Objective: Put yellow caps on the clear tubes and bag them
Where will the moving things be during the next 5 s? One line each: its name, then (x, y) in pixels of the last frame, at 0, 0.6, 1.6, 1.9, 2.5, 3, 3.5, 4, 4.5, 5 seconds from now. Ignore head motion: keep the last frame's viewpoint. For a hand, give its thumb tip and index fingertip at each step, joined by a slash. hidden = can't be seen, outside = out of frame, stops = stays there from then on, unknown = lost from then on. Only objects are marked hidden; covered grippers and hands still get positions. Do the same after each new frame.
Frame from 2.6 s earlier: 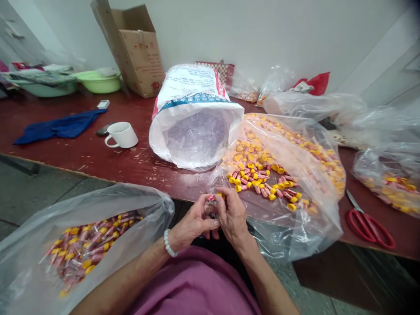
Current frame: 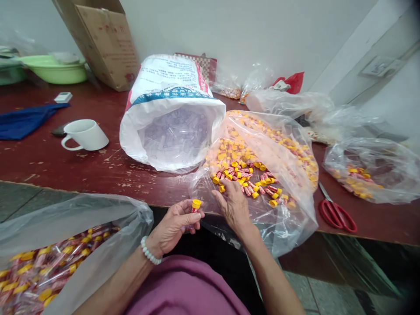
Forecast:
yellow cap with red stem: (196, 206) (207, 213) (201, 212) (198, 216) (101, 216) hidden hidden hidden hidden hidden
clear plastic tubes: (193, 220) (199, 217) (199, 220) (199, 226) (108, 229) hidden hidden hidden hidden hidden
yellow cap with red stem: hidden (211, 207) hidden hidden (113, 213) hidden hidden hidden hidden hidden
yellow cap with red stem: hidden hidden hidden hidden hidden hidden hidden hidden (223, 184) (195, 205)
clear plastic tubes: hidden hidden hidden hidden hidden hidden hidden hidden (177, 185) (191, 215)
left hand: (203, 215)/(203, 209) (210, 222)/(212, 211) (212, 230)/(216, 221) (211, 235)/(217, 226) (129, 215)/(129, 206) (111, 198)/(117, 194) (172, 158)/(177, 155) (172, 152)/(174, 152) (184, 188)/(187, 179) (202, 221)/(204, 217)
right hand: (213, 194)/(218, 182) (220, 212)/(211, 201) (194, 239)/(198, 203) (194, 238)/(196, 208) (227, 197)/(232, 180) (236, 190)/(240, 183) (237, 191)/(239, 186) (238, 192)/(238, 185) (220, 187)/(223, 184) (185, 228)/(192, 204)

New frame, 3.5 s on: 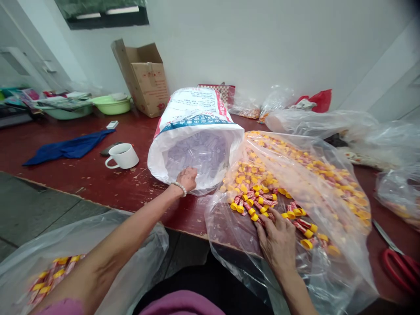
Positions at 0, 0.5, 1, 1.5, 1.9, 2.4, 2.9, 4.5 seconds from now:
yellow cap with red stem: hidden hidden (241, 216) (210, 238) (216, 239) (220, 238) (218, 244) hidden
clear plastic tubes: hidden hidden (193, 211) (205, 250) (210, 244) (211, 245) (213, 251) hidden
left hand: (190, 179)/(195, 176) (190, 173)/(192, 173) (199, 214)/(203, 204) (217, 259)/(220, 255) (225, 257)/(226, 255) (224, 251)/(223, 247) (227, 259)/(229, 254) (116, 240)/(111, 249)
right hand: (258, 222)/(260, 216) (259, 224)/(259, 216) (237, 219)/(242, 215) (199, 264)/(207, 236) (204, 273)/(212, 233) (260, 218)/(262, 214) (221, 255)/(221, 241) (265, 225)/(266, 214)

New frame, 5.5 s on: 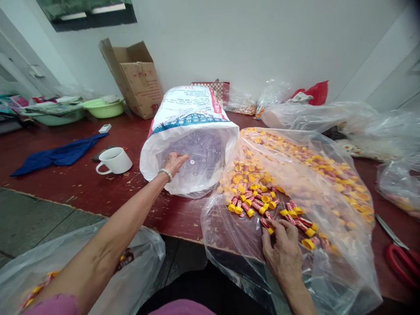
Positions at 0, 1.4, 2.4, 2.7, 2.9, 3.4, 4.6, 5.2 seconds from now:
yellow cap with red stem: (268, 227) (218, 249) (214, 243) (224, 248) (222, 250) (217, 256) (184, 173) (192, 245)
clear plastic tubes: hidden (201, 248) (208, 264) (215, 261) (217, 261) (217, 273) hidden (193, 253)
yellow cap with red stem: hidden hidden hidden (243, 237) (220, 262) hidden hidden (205, 245)
right hand: (266, 227)/(268, 218) (230, 240)/(224, 232) (269, 223)/(268, 217) (251, 242)/(241, 232) (230, 264)/(213, 246) (211, 286)/(213, 244) (265, 223)/(262, 217) (221, 256)/(224, 225)

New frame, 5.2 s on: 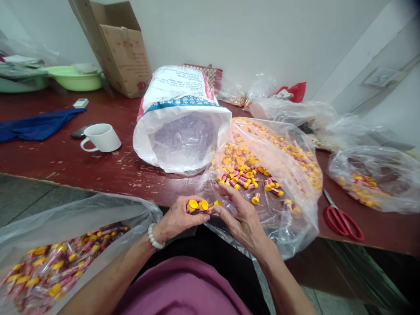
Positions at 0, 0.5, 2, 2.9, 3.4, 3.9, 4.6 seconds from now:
clear plastic tubes: (194, 212) (189, 230) hidden hidden hidden hidden hidden
clear plastic tube: (208, 212) (206, 225) hidden hidden hidden hidden hidden
yellow cap with red stem: hidden hidden (249, 197) (249, 197) (263, 198) (215, 198) (203, 195)
clear plastic tubes: hidden hidden hidden hidden (168, 157) (200, 203) (196, 199)
right hand: (218, 210)/(221, 188) (197, 241)/(209, 197) (250, 198)/(250, 192) (245, 197)/(247, 190) (256, 192)/(255, 188) (215, 204)/(217, 186) (250, 187)/(248, 180)

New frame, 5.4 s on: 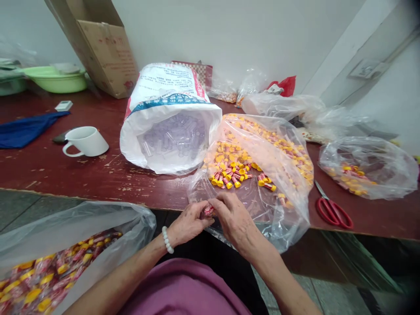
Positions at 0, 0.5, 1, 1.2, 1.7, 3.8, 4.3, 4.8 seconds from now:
yellow cap with red stem: (197, 205) (200, 211) (159, 154) (173, 147) (163, 165) hidden hidden hidden
yellow cap with red stem: (209, 210) (181, 176) (163, 153) (165, 156) (171, 164) hidden hidden hidden
left hand: (215, 219)/(215, 218) (217, 227)/(218, 221) (168, 158)/(167, 156) (171, 152)/(173, 150) (178, 171)/(178, 165) (142, 160)/(154, 158) (171, 142)/(167, 139) (168, 149)/(166, 146)
right hand: (218, 211)/(208, 200) (195, 231)/(196, 212) (226, 185)/(227, 181) (219, 186)/(223, 177) (226, 181)/(225, 176) (234, 186)/(233, 179) stops

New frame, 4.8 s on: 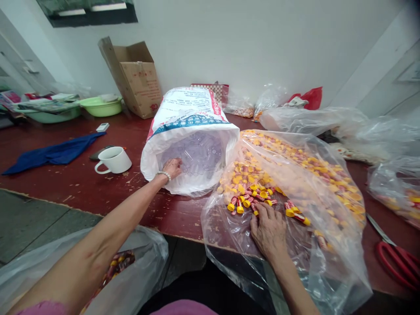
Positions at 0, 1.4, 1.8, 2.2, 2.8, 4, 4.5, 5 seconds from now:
yellow cap with red stem: hidden hidden (262, 214) (234, 211) (220, 235) (222, 233) (215, 243) (214, 231)
clear plastic tubes: hidden hidden (187, 176) (202, 211) (209, 245) (215, 242) (208, 253) (211, 244)
yellow cap with red stem: hidden hidden hidden hidden hidden (230, 241) (226, 236) (223, 231)
left hand: (184, 167)/(182, 164) (191, 174)/(184, 176) (192, 180)/(188, 177) (206, 217)/(207, 210) (218, 253)/(217, 236) (231, 252)/(233, 243) (230, 264)/(232, 248) (228, 247)/(224, 241)
right hand: (256, 214)/(255, 204) (256, 215)/(254, 208) (259, 214)/(261, 209) (237, 217)/(239, 206) (206, 261)/(216, 225) (219, 259)/(225, 215) (209, 274)/(210, 234) (248, 203)/(248, 201)

